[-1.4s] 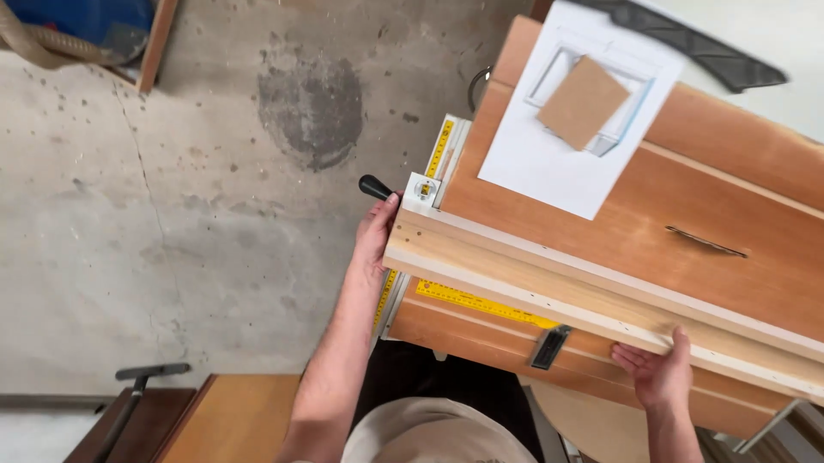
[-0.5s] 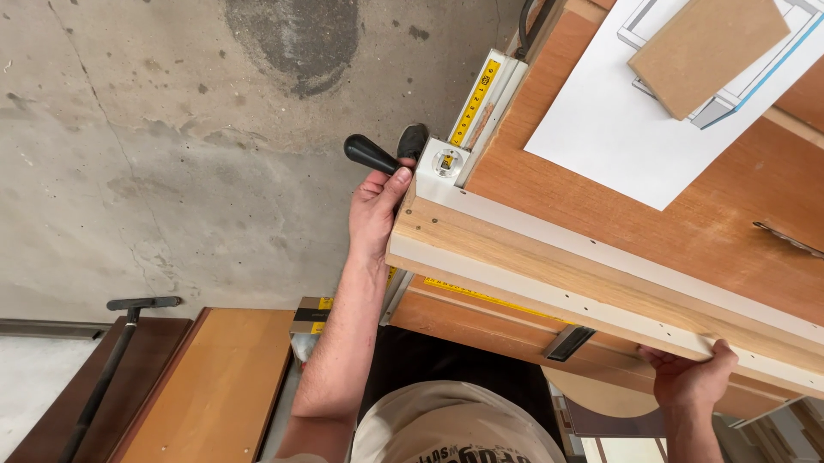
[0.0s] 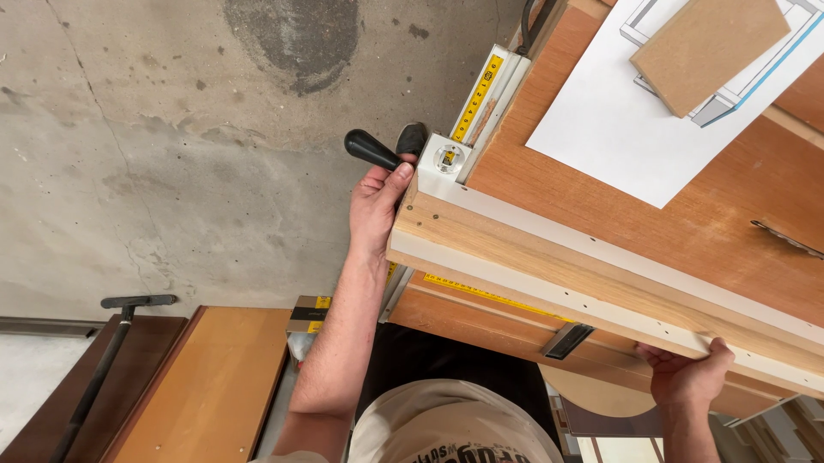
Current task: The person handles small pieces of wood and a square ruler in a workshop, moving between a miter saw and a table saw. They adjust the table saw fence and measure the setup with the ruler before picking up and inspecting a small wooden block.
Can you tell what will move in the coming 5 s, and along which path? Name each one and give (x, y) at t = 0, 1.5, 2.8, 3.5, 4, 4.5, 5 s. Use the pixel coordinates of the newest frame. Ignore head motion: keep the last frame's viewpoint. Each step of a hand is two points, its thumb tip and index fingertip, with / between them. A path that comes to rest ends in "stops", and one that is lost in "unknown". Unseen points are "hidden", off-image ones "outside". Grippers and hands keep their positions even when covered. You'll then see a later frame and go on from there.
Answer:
wooden table saw fence: (669, 309) (674, 307) (636, 290) (648, 285) stops
small square MDF piece: (709, 48) (709, 48) (709, 48) (709, 48) (709, 48) (708, 15) (738, 202)
left hand: (407, 169)/(411, 158) (408, 169)/(412, 158) (416, 111)/(411, 134) (412, 97)/(412, 102) (479, 236)/(471, 222) (704, 73)/outside (763, 252)/(789, 176)
right hand: (713, 345)/(676, 332) (735, 349)/(720, 359) (440, 284)/(513, 207) (439, 289)/(510, 211) (584, 366)/(583, 363) (661, 362)/(662, 358) (664, 358)/(664, 356)

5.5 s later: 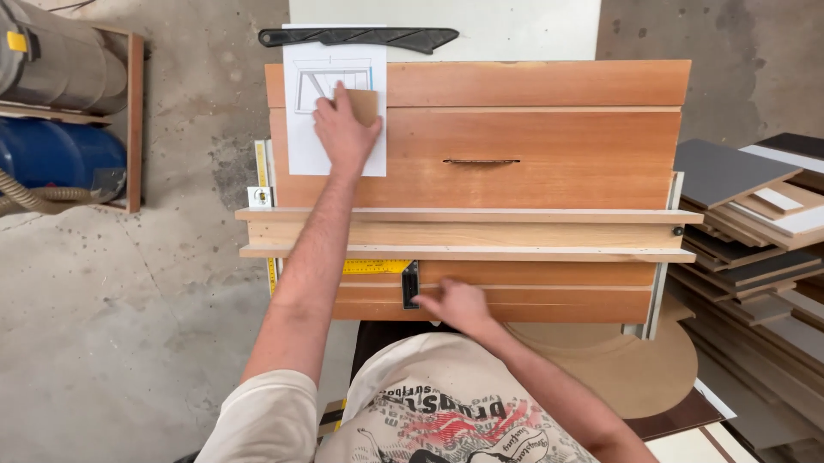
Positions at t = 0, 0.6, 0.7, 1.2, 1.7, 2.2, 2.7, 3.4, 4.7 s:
wooden table saw fence: (469, 235) (469, 235) (469, 235) (469, 235) (469, 235) (466, 235) (462, 232) (461, 218) (466, 214)
yellow square ruler with black handle: (373, 266) (332, 264) (361, 206) (436, 130) (442, 143) (444, 147) (449, 152) (448, 153) (422, 135)
left hand: (380, 118)/(336, 82) (434, 349)/(416, 358) (406, 262)/(391, 279) (435, 189)/(430, 179) (440, 196)/(436, 189) (441, 196)/(437, 188) (444, 192)/(439, 191) (444, 193)/(438, 191) (430, 184)/(424, 181)
right hand: (413, 298)/(440, 299) (370, 294)/(378, 287) (391, 256)/(402, 255) (535, 250)/(533, 251) (628, 260)/(699, 257) (625, 253)/(693, 248) (644, 252)/(686, 243) (680, 253)/(683, 239) (684, 247)/(682, 241)

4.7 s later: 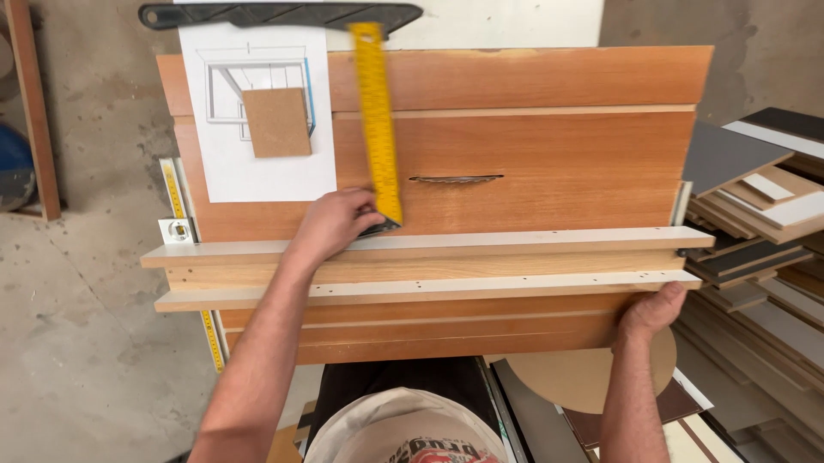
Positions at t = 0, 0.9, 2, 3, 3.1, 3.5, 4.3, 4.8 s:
yellow square ruler with black handle: (379, 139) (334, 224) (343, 221) (340, 219) (339, 220) (339, 216) (213, 339) outside
left hand: (385, 219)/(377, 213) (365, 202)/(352, 210) (373, 202)/(363, 199) (375, 203)/(365, 201) (374, 202)/(364, 201) (373, 201)/(364, 200) (307, 265)/(311, 260) (194, 447)/(193, 433)
right hand: (678, 281)/(674, 269) (671, 260)/(685, 252) (683, 246)/(690, 248) (683, 244)/(686, 250) (684, 244)/(682, 250) (683, 245)/(683, 249) (651, 262)/(651, 256) (184, 459)/(203, 447)

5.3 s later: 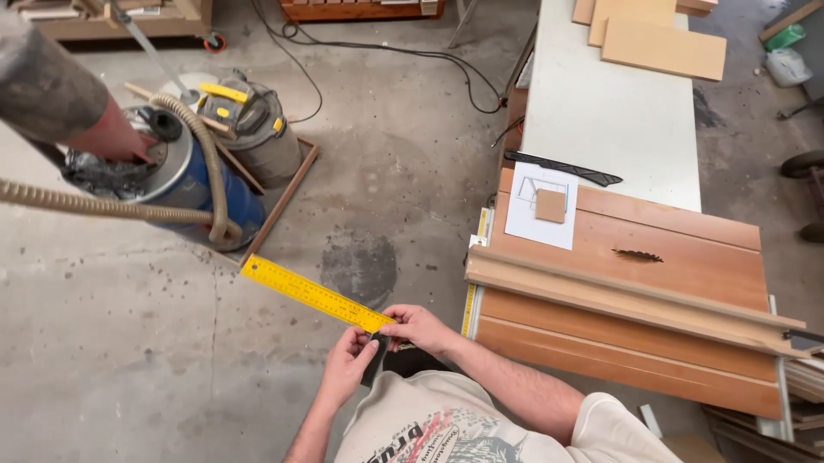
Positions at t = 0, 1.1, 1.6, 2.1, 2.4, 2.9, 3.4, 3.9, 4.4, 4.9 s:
yellow square ruler with black handle: (328, 301) (550, 87) (570, 107) stops
left hand: (375, 343)/(374, 336) (404, 82)/(406, 76) outside outside outside outside outside outside outside outside
right hand: (380, 331)/(375, 324) (537, 116)/(548, 124) unknown

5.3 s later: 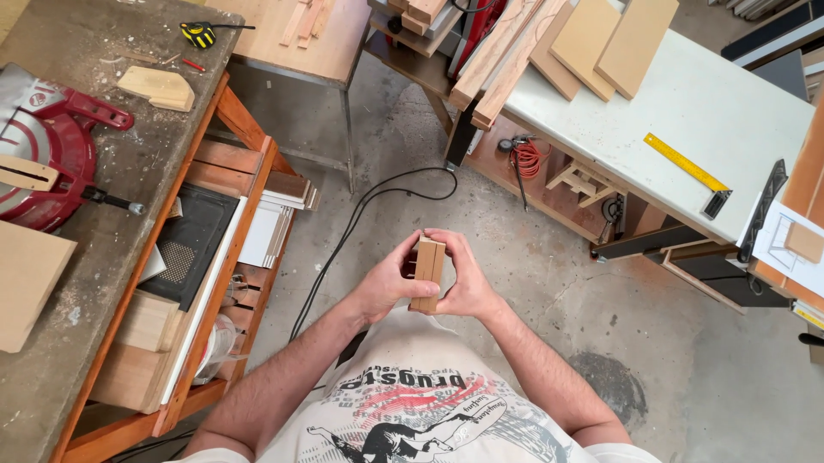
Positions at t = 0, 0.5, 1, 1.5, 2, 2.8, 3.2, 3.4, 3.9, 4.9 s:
stack of small wooden blocks: (427, 275) (404, 274) (269, 312) (18, 410) (11, 408) (231, 284) (288, 274) (301, 278) (318, 279) (334, 280)
left hand: (443, 290)/(423, 229) (423, 303)/(392, 227) (303, 341)/(242, 279) (66, 426)/outside (54, 419)/(0, 373) (239, 290)/(224, 246) (299, 279)/(282, 232) (312, 273)/(302, 237) (329, 274)/(316, 239) (352, 292)/(347, 244)
right hand: (412, 311)/(431, 238) (405, 331)/(403, 236) (291, 308)/(276, 276) (293, 317)/(311, 295) (382, 305)/(400, 301) (256, 312)/(248, 253) (302, 282)/(301, 245) (321, 328)/(311, 225) (329, 320)/(310, 241) (324, 319)/(334, 237)

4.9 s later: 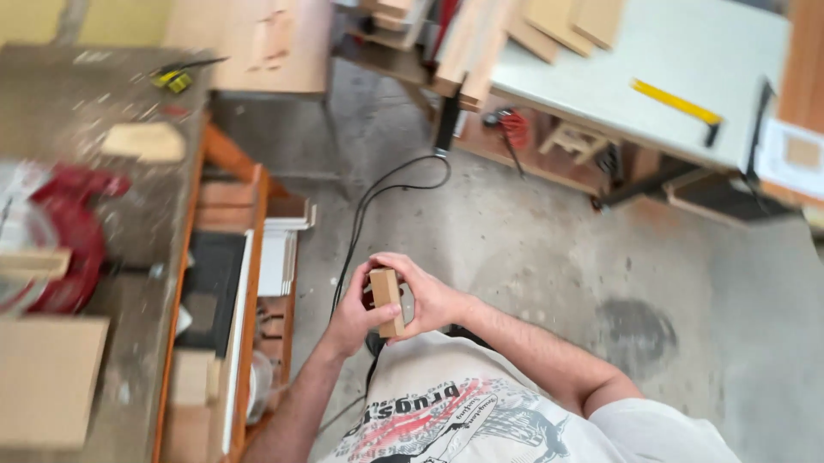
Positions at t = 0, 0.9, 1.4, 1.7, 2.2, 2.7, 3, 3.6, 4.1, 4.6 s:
stack of small wooden blocks: (386, 302) (603, 228) (682, 178) (726, 122) (748, 73) outside outside (807, 45) (770, 58) (762, 47)
left hand: (403, 309)/(382, 261) (621, 234)/(608, 185) (691, 177)/(679, 159) (746, 122)/(730, 99) (774, 68)/(754, 55) outside outside outside/(802, 22) (809, 46)/(772, 33) (792, 38)/(739, 35)
right hand: (385, 342)/(375, 260) (616, 247)/(608, 200) (667, 210)/(716, 147) (700, 150)/(750, 94) (724, 100)/(763, 48) outside/(812, 27) outside (810, 34)/(795, 29) (777, 46)/(764, 43) (756, 78)/(764, 19)

